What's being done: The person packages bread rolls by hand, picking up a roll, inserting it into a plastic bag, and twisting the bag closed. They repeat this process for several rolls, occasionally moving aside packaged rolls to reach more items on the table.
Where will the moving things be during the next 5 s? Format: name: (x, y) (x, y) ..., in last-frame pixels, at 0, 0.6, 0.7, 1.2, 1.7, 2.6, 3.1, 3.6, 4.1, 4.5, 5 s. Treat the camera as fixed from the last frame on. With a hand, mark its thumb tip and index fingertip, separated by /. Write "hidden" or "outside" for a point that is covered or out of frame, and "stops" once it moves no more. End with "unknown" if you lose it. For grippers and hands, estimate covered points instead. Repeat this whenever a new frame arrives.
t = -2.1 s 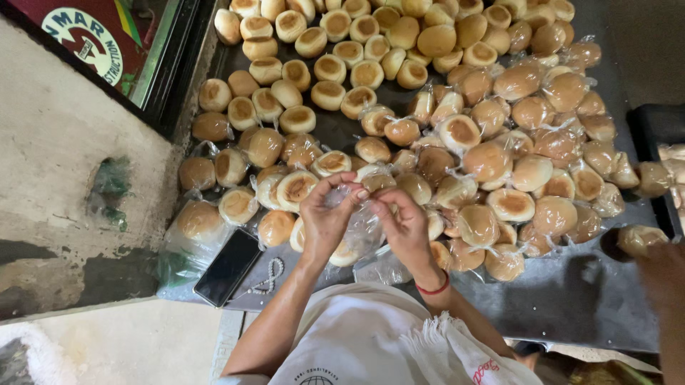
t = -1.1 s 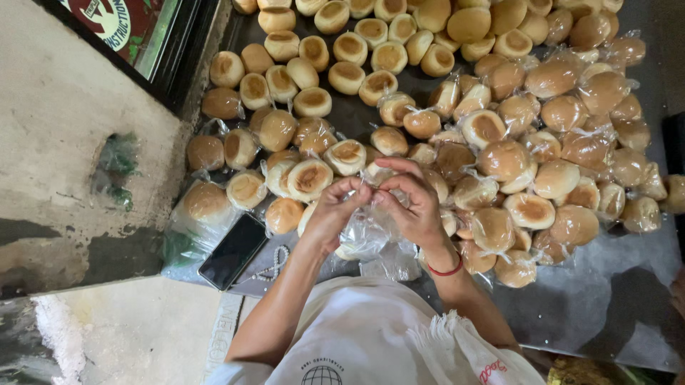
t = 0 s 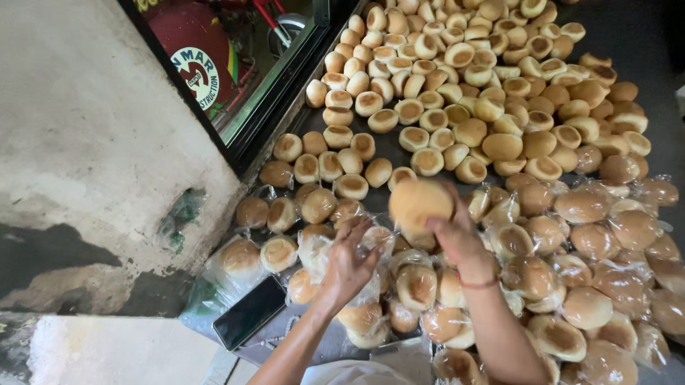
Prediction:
bread roll: (420, 205) (395, 278) (384, 277) (404, 330) (410, 296) (430, 290) (439, 287) (463, 232) stops
clear plastic bag: (375, 244) (375, 268) (378, 287) (406, 310) (404, 285) (399, 310) (439, 287) (463, 232) stops
clear plastic bag: hidden hidden hidden hidden hidden hidden hidden (393, 294) (375, 320) (356, 279) (347, 255)
bunch of clear plastic bags: (326, 255) (324, 268) (317, 275) (306, 268) (315, 261) (377, 357) (371, 321) (372, 313) (370, 329) (355, 297) (344, 277)
left hand: (378, 246)/(370, 217) (372, 288)/(383, 252) (367, 289)/(378, 250) (382, 307)/(384, 284) (375, 276)/(372, 269) (396, 305)/(404, 305) (385, 273)/(384, 261) (391, 272)/(384, 245) (383, 278)/(384, 280) (340, 256)/(335, 247) (343, 250)/(350, 233)
right hand: (427, 220)/(427, 184) (387, 300)/(398, 256) (395, 309)/(397, 277) (434, 312)/(428, 309) (411, 290)/(413, 287) (404, 301)/(405, 294) (486, 271)/(489, 267) (415, 282)/(413, 281) (400, 284)/(412, 278) (385, 205)/(391, 188) (408, 170)/(426, 153)

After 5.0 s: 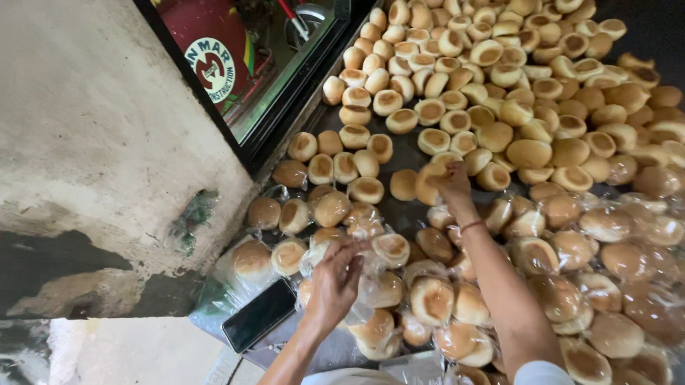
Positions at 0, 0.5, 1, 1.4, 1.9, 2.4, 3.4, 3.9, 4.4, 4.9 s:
bread roll: (432, 182) (415, 277) (403, 314) (395, 340) (406, 275) (387, 344) (578, 268) (614, 291) stops
clear plastic bag: (364, 273) (385, 288) (396, 301) (401, 309) (405, 266) (387, 331) (578, 264) (614, 291) stops
clear plastic bag: hidden hidden hidden hidden hidden hidden hidden (404, 312) (414, 297) (410, 301)
bunch of clear plastic bags: (359, 294) (372, 317) (342, 284) (299, 267) (357, 327) (348, 269) (391, 313) (392, 324) (384, 305) (400, 321)
left hand: (359, 265)/(368, 248) (383, 282)/(385, 239) (387, 327)/(413, 295) (383, 290)/(391, 281) (384, 284)/(389, 281) (402, 327)/(406, 319) (384, 303)/(379, 246) (407, 292)/(404, 274) (381, 261)/(389, 259) (418, 289)/(406, 280)
right hand: (426, 177)/(446, 161) (411, 286)/(445, 252) (402, 293)/(404, 282) (432, 291)/(429, 292) (399, 324)/(397, 318) (419, 298)/(413, 296) (478, 314)/(481, 302) (425, 309)/(419, 304) (452, 287)/(451, 298) (443, 273)/(439, 279)

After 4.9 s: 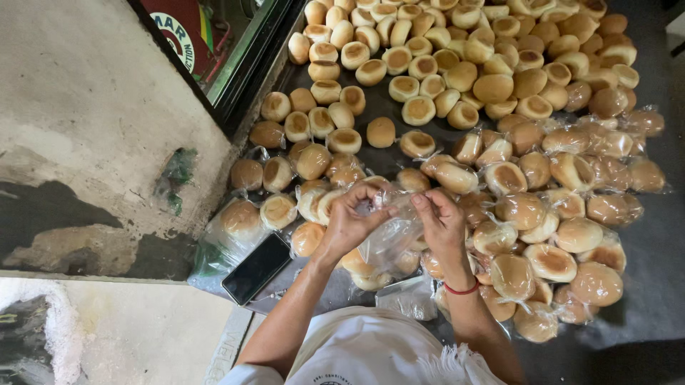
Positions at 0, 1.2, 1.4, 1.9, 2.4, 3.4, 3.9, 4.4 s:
bread roll: (462, 117) (462, 117) (460, 110) (453, 94) (405, 208) (407, 253) (408, 280) (394, 258)
clear plastic bag: (391, 227) (379, 207) (369, 194) (370, 175) (394, 228) (398, 238) (411, 274) (394, 258)
bunch of clear plastic bags: (383, 244) (371, 219) (367, 207) (367, 198) (391, 253) (349, 269) (354, 282) (358, 292)
left hand: (395, 211)/(383, 206) (350, 184)/(350, 182) (353, 179)/(342, 166) (363, 166)/(366, 150) (384, 216)/(398, 176) (371, 241)/(375, 213) (387, 241)/(386, 243) (376, 258)/(379, 260)
right hand: (418, 198)/(416, 205) (406, 158)/(413, 144) (453, 136)/(465, 108) (468, 89)/(469, 80) (398, 224)/(409, 193) (419, 242)/(423, 237) (443, 250)/(438, 251) (390, 252)/(389, 243)

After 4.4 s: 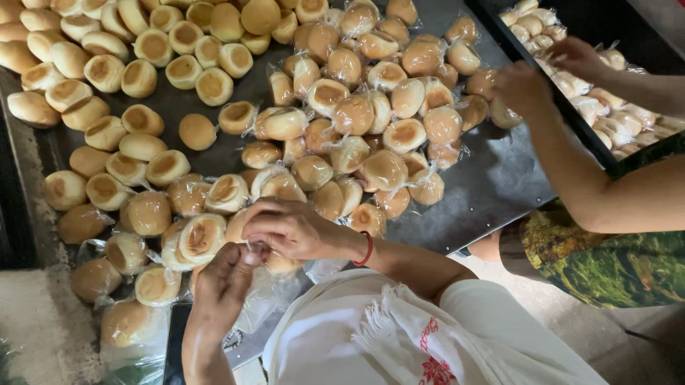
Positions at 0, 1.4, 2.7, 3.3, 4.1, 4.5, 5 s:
bread roll: (197, 132) (197, 132) (190, 147) (220, 202) (214, 245) (204, 168) (265, 249)
clear plastic bag: hidden (274, 253) (188, 257) (227, 241) (212, 249) (205, 173) (263, 251)
bunch of clear plastic bags: (262, 299) (281, 278) (213, 269) (250, 281) (206, 292) (242, 270) (265, 293)
left hand: (253, 257)/(260, 254) (267, 238)/(240, 214) (168, 244)/(140, 226) (208, 236)/(179, 203) (190, 246)/(177, 238) (210, 237)/(207, 233) (239, 241)/(249, 225)
right hand: (256, 244)/(249, 237) (289, 217)/(280, 211) (172, 155)/(183, 123) (230, 221)/(195, 198) (253, 218)/(246, 215) (266, 204)/(259, 202) (252, 237)/(243, 238)

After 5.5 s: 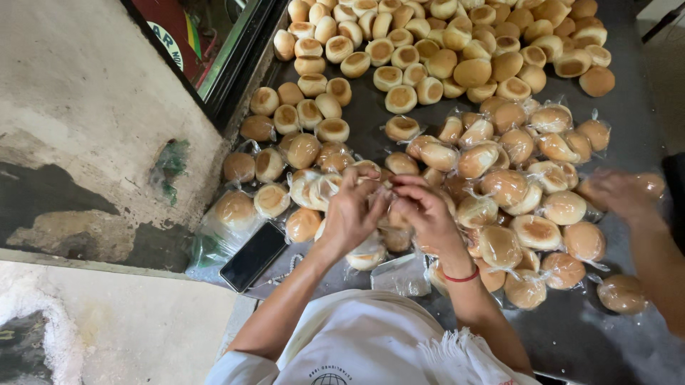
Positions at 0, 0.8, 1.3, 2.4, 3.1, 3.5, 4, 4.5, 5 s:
bread roll: (394, 216) (505, 135) (535, 122) (535, 122) hidden hidden hidden hidden hidden
bread roll: (332, 130) (332, 130) (332, 130) (332, 130) (336, 128) (356, 141) (352, 174) (347, 217) (377, 222)
clear plastic bag: (394, 216) (505, 135) (535, 122) (535, 122) hidden hidden hidden hidden hidden
clear plastic bag: hidden hidden (372, 211) (373, 223) (324, 185) (349, 182) (347, 193) (353, 207) (377, 213)
bunch of clear plastic bags: (323, 192) (374, 222) (370, 223) (370, 239) (323, 196) (350, 201) (338, 219) (328, 222) (342, 225)
left hand: (381, 199)/(380, 191) (354, 172)/(355, 175) (374, 187)/(372, 175) (372, 192)/(376, 194) (301, 165)/(305, 155) (355, 172)/(340, 141) (339, 185)/(337, 151) (340, 187)/(340, 176) (355, 177)/(354, 172)
right hand: (399, 204)/(395, 195) (461, 185)/(466, 173) (382, 193)/(382, 192) (380, 189)/(387, 180) (335, 129)/(335, 110) (366, 145)/(356, 119) (354, 204)/(351, 158) (393, 193)/(394, 191) (404, 178)/(403, 179)

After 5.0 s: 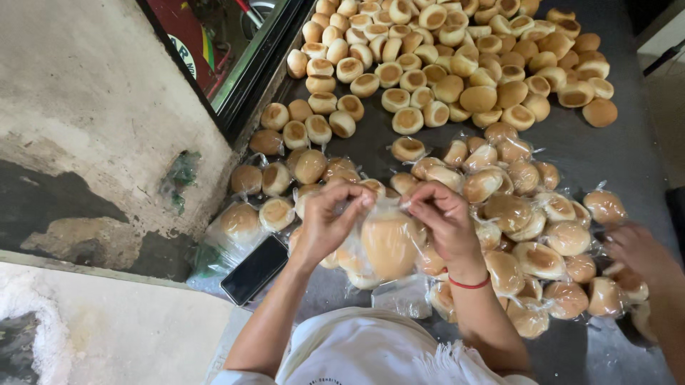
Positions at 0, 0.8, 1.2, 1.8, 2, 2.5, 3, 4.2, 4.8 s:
bread roll: (389, 246) (402, 231) hidden hidden hidden (464, 177) hidden hidden hidden
clear plastic bag: (389, 237) (401, 229) hidden hidden hidden (464, 178) hidden hidden hidden
clear plastic bag: hidden hidden hidden hidden hidden hidden (403, 229) (351, 208) (339, 217)
bunch of clear plastic bags: (353, 248) (320, 201) (378, 247) (356, 239) (375, 261) (366, 242) (368, 246) (352, 220) (343, 226)
left hand: (368, 201)/(367, 196) (385, 212)/(381, 207) (377, 200)/(376, 201) (363, 199)/(361, 201) (390, 217)/(390, 218) (371, 198)/(369, 189) (365, 191)/(375, 189) (337, 179)/(342, 173) (322, 177)/(323, 173)
right hand: (415, 204)/(415, 205) (403, 213)/(396, 209) (416, 213)/(418, 210) (425, 206)/(425, 203) (404, 212)/(404, 209) (464, 199)/(469, 193) (422, 201)/(426, 192) (389, 145)/(396, 114) (421, 101)/(418, 101)

